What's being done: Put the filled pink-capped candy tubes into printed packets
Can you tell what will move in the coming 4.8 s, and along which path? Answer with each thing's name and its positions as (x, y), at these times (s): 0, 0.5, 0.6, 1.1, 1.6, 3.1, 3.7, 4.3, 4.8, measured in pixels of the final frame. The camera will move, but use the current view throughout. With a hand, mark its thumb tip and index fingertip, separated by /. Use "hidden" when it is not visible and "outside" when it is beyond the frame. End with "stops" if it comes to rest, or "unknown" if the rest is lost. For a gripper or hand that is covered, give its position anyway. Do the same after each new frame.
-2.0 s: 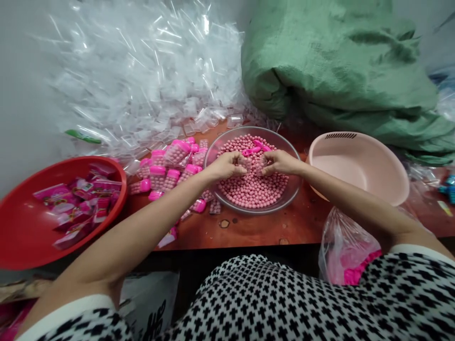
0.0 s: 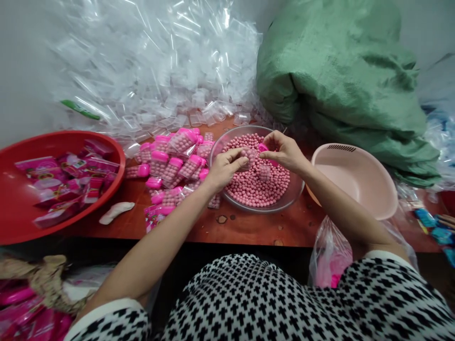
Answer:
clear candy tube: (249, 155) (249, 158) (251, 157) (247, 166) (244, 165) (207, 138) hidden hidden hidden
clear candy tube: (264, 174) (264, 174) (264, 174) (264, 174) (264, 174) (264, 174) (264, 174) (266, 160) (258, 166)
pink tube cap: (263, 148) (260, 152) (263, 147) (256, 163) (251, 162) (213, 128) hidden hidden hidden
left hand: (252, 159)/(252, 153) (251, 162)/(254, 155) (252, 163)/(255, 154) (252, 167)/(259, 163) (250, 165)/(255, 161) (211, 135)/(212, 129) (221, 140)/(221, 131) (268, 166)/(269, 162) (259, 174)/(262, 166)
right hand: (257, 155)/(262, 146) (259, 158)/(257, 151) (260, 155)/(260, 143) (254, 169)/(260, 168) (249, 167)/(252, 166) (273, 131)/(273, 135) (270, 164)/(271, 160) (273, 154)/(274, 159) (268, 173)/(268, 174)

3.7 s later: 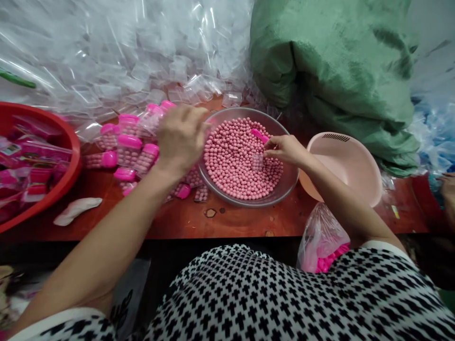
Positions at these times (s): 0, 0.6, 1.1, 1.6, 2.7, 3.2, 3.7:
clear candy tube: (257, 162) (261, 151) (251, 156) (249, 156) (247, 150) (247, 160) (248, 166)
pink tube cap: (260, 135) (260, 135) (260, 135) (260, 136) (254, 134) (255, 153) (255, 161)
left hand: (208, 124)/(208, 112) (263, 157)/(263, 152) (253, 166)/(255, 157) (254, 164)/(255, 155) (253, 158)/(254, 150) (253, 165)/(258, 163) (257, 170)/(255, 175)
right hand: (264, 154)/(264, 150) (268, 143)/(268, 149) (261, 164)/(261, 165) (266, 145)/(263, 139) (259, 150)/(253, 145) (259, 165)/(257, 163) (255, 168)/(241, 149)

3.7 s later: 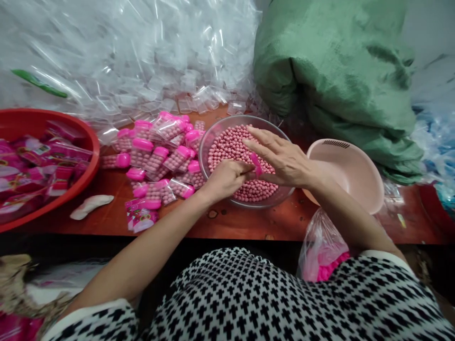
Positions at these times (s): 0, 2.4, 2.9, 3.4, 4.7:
peach plastic basket: (346, 176) hidden (340, 152) (307, 164) (293, 194)
clear candy tube: (249, 169) (242, 163) (298, 174) hidden hidden
pink tube cap: (256, 164) (248, 154) (303, 165) hidden hidden
left hand: (257, 173)/(255, 178) (246, 159)/(244, 162) (297, 167)/(298, 169) (218, 138)/(219, 132) (179, 218)/(171, 221)

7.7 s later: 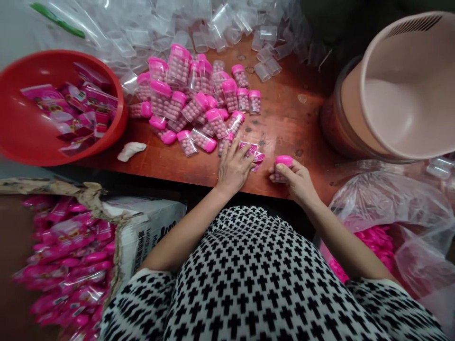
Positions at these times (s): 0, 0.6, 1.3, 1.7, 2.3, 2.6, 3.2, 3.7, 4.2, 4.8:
filled pink-capped candy tube: (282, 169) (270, 156) (274, 171) (267, 175) (265, 170) (266, 170) (265, 168) (265, 166) (260, 164) (251, 171)
printed pink packet: (249, 152) (249, 162) (246, 155) (249, 154) (252, 148) (254, 147) (257, 146) (258, 142) (252, 148) (246, 157)
left hand: (254, 164)/(257, 158) (255, 164)/(257, 168) (255, 154)/(248, 162) (253, 147)/(249, 154) (264, 155)/(258, 157) (268, 157)/(258, 165) (272, 158)/(265, 164) (267, 153)/(264, 164) (268, 156)/(261, 166) (259, 168)/(254, 175)
right hand: (275, 165)/(276, 165) (255, 160)/(264, 155) (269, 173)/(271, 169) (261, 180)/(269, 166) (259, 175)/(274, 165) (260, 172)/(275, 165) (262, 169)/(275, 165) (263, 165)/(277, 164) (256, 171)/(271, 169) (257, 177)/(265, 171)

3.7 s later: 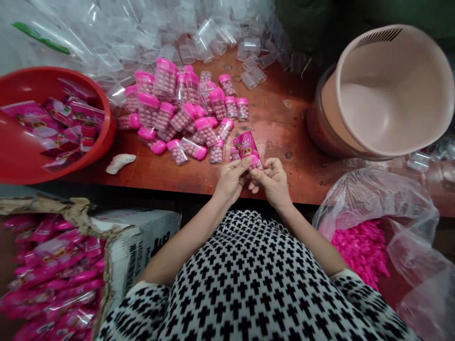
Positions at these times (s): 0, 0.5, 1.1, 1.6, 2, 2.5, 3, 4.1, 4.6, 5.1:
filled pink-capped candy tube: (255, 170) (250, 169) (241, 177) hidden hidden hidden hidden hidden hidden hidden
printed pink packet: (246, 148) (241, 154) (236, 164) hidden hidden hidden hidden hidden hidden hidden
printed pink packet: hidden hidden hidden (240, 161) (240, 161) (240, 161) (240, 161) (240, 161) (240, 157) (209, 164)
left hand: (255, 159)/(254, 169) (255, 161)/(252, 171) (248, 173)/(245, 180) outside/(39, 227) outside/(20, 262) (92, 249)/(123, 230) (123, 172)/(114, 159) (242, 167)/(239, 157) (241, 166)/(235, 151) (214, 166)/(215, 172)
right hand: (252, 170)/(267, 168) (246, 176)/(261, 173) (247, 182)/(256, 175) (215, 206)/(214, 184) (177, 256)/(164, 220) (200, 178)/(181, 180) (230, 188)/(212, 185) (265, 176)/(259, 176) (237, 155)/(243, 144) (206, 137)/(215, 130)

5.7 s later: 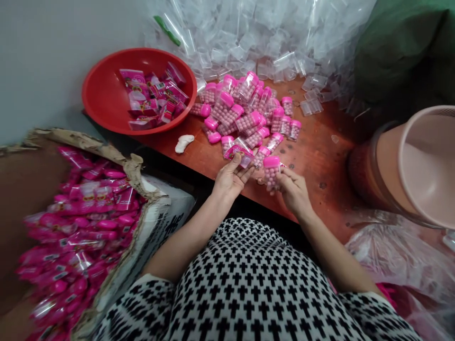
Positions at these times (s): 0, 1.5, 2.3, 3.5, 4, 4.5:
printed pink packet: (240, 154) (263, 158) (266, 168) (259, 160) (264, 160) (256, 169)
filled pink-capped candy tube: (272, 173) (265, 180) (260, 187) (261, 181) (264, 179) (260, 181)
left hand: (241, 152)/(241, 156) (274, 168)/(267, 175) (270, 180)/(265, 186) (273, 172)/(267, 177) (271, 169)/(266, 178) (269, 183)/(264, 189)
right hand: (275, 173)/(268, 177) (272, 179)/(274, 177) (281, 171)/(283, 163) (261, 189)/(265, 189) (265, 186)/(269, 186) (261, 186)/(270, 182)

